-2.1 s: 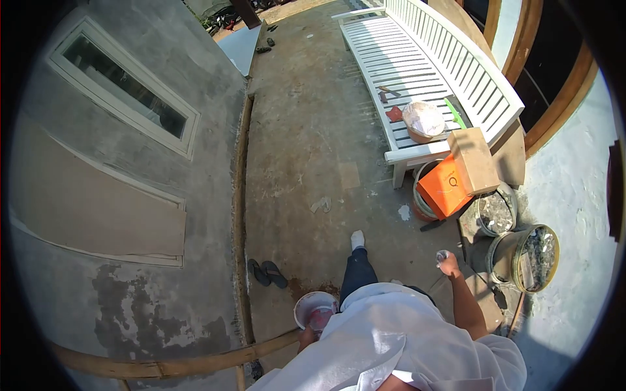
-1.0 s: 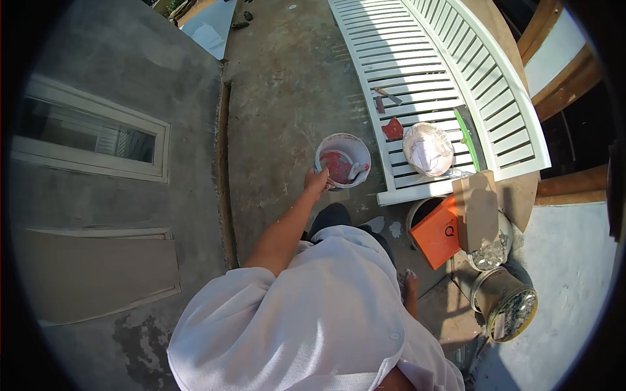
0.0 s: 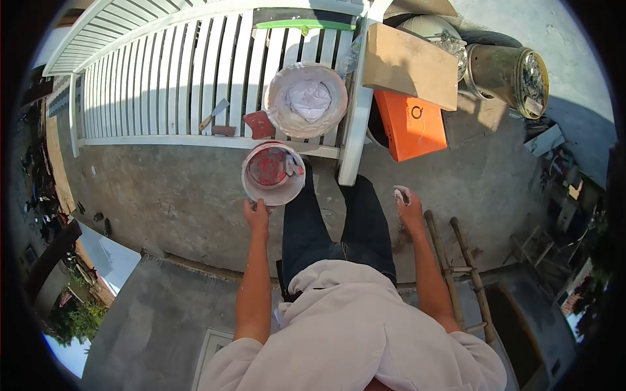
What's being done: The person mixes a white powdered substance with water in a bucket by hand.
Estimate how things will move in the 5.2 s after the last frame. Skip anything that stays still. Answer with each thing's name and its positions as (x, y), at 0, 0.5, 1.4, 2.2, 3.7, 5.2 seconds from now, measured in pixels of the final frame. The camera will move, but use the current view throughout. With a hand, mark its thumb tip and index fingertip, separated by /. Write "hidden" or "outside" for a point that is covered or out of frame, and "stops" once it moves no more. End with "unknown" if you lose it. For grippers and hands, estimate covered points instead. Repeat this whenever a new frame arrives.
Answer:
small white paint bucket with red bottom: (274, 174) (294, 166) (256, 148) stops
clear plastic bag of white paste: (308, 99) (308, 99) (301, 99) (314, 102) (311, 125) (294, 165)
left hand: (261, 199)/(258, 198) (275, 188)/(273, 186) (248, 175)/(248, 176) (248, 173)/(246, 173) (297, 151)/(287, 132) (292, 181)/(279, 160)
right hand: (397, 195)/(396, 189) (329, 116)/(329, 110) (315, 102)/(319, 99) (331, 108)/(330, 99) (343, 145)/(331, 134) (316, 196)/(307, 190)

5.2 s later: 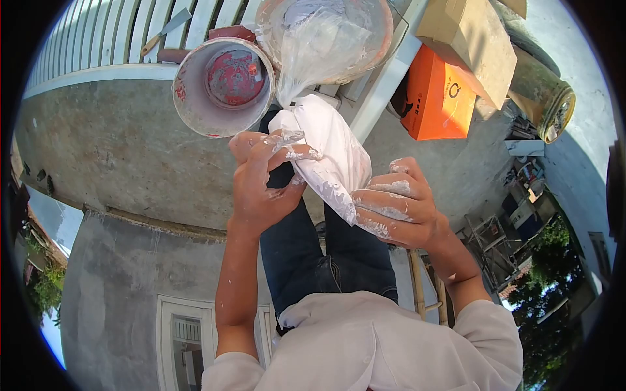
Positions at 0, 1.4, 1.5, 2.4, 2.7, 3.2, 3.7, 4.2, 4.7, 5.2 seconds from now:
clear plastic bag of white paste: (324, 152) (284, 164) (288, 166) (323, 186) (326, 181) (296, 152) (278, 138) (271, 131) (267, 132) (265, 125)
left hand: (302, 171)/(287, 131) (292, 207)/(270, 185) (291, 206)/(265, 179) (303, 193)/(282, 149) (318, 195)/(300, 152) (307, 182)/(300, 155) (293, 174)/(291, 156) (284, 168)/(289, 154) (275, 164)/(289, 169) (274, 161)/(289, 170)
right hand: (362, 222)/(353, 216) (322, 168)/(314, 154) (324, 172)/(315, 163) (343, 236)/(336, 229) (342, 226)/(329, 212) (321, 168)/(303, 154) (301, 145)/(280, 124) (289, 134)/(264, 115) (271, 129)/(258, 113) (268, 128)/(255, 110)

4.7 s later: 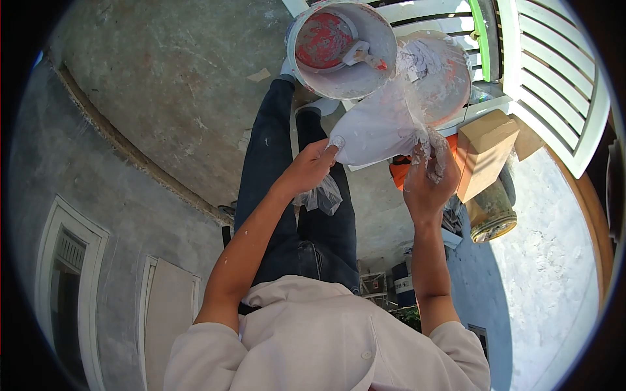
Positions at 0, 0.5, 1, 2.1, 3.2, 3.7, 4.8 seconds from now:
clear plastic bag of white paste: (379, 126) (380, 120) (376, 113) (371, 104) stops
right hand: (419, 142)/(420, 124) (413, 137)/(418, 120) (412, 125)/(411, 107) (405, 111)/(405, 90) (402, 108)/(401, 87) (404, 107)/(401, 86) (398, 110)/(397, 92)

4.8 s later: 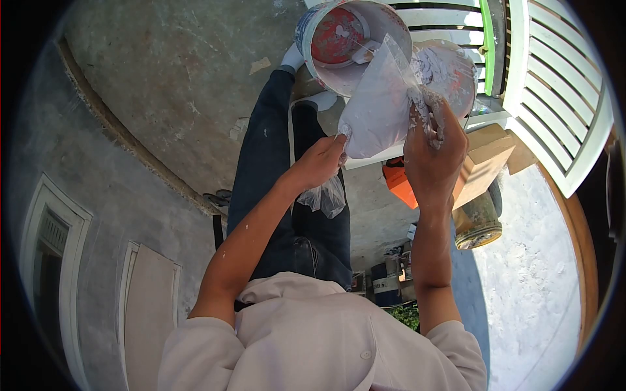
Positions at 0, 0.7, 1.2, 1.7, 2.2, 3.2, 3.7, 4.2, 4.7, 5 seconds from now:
clear plastic bag of white paste: (381, 104) (384, 99) (408, 98) (410, 105) (395, 105) (389, 108) (406, 108) (380, 112) (362, 120) (381, 112)
left hand: (342, 133)/(341, 160) (346, 131)/(342, 158) (362, 129)/(359, 155) (364, 136)/(359, 160) (353, 135)/(351, 161) (354, 136)/(349, 164) (364, 135)/(360, 165) (348, 140)/(347, 168) (336, 150)/(339, 178) (350, 141)/(357, 171)
right hand: (415, 116)/(416, 98) (417, 108)/(420, 92) (443, 109)/(445, 88) (442, 118)/(444, 103) (426, 120)/(428, 101) (424, 118)/(427, 97) (433, 119)/(438, 105) (410, 119)/(413, 99) (390, 131)/(393, 112) (406, 120)/(410, 102)

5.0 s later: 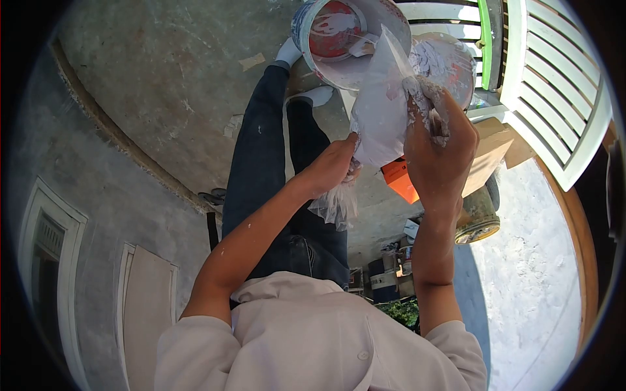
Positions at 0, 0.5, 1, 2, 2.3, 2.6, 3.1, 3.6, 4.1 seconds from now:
clear plastic bag of white paste: (382, 104) (383, 118) (371, 116) (395, 111) (389, 116) (394, 104) (390, 115) (401, 123) (428, 139)
left hand: (349, 135)/(357, 165) (353, 145)/(358, 175) (341, 143)/(347, 173) (362, 141)/(368, 169) (361, 144)/(366, 173) (362, 134)/(370, 164) (346, 129)/(356, 150) (351, 132)/(356, 114) (339, 127)/(340, 104)
right hand: (411, 110)/(414, 91) (411, 119)/(413, 107) (403, 124)/(406, 107) (428, 120)/(425, 92) (425, 121)/(421, 93) (427, 116)/(424, 87) (426, 148)/(430, 127) (435, 173)/(444, 155) (444, 189)/(461, 190)

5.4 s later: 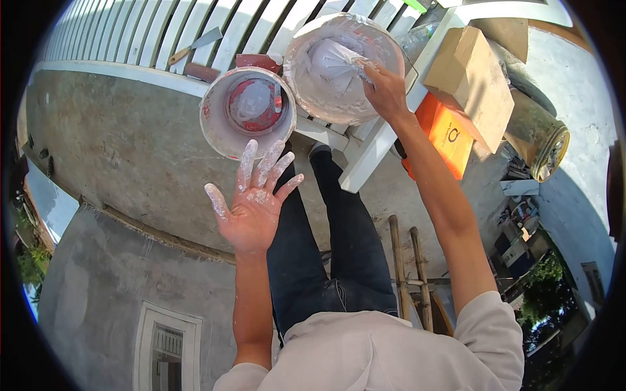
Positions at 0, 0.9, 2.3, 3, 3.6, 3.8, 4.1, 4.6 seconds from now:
clear plastic bag of white paste: (335, 65) (334, 62) (337, 79) (331, 68) (340, 69) stops
left hand: (203, 185)/(252, 142) (218, 185)/(270, 153) (224, 186)/(274, 156) (222, 185)/(273, 155) (305, 168)/(316, 149) (358, 176)/(358, 154) (409, 173)/(410, 142) (374, 185)/(379, 156)
right hand: (367, 76)/(359, 62) (360, 63)/(361, 56) (343, 118)/(339, 105) (356, 79)/(358, 69) (386, 132)/(391, 116) (392, 178)/(397, 163) (399, 205)/(403, 195) (401, 212)/(404, 203)

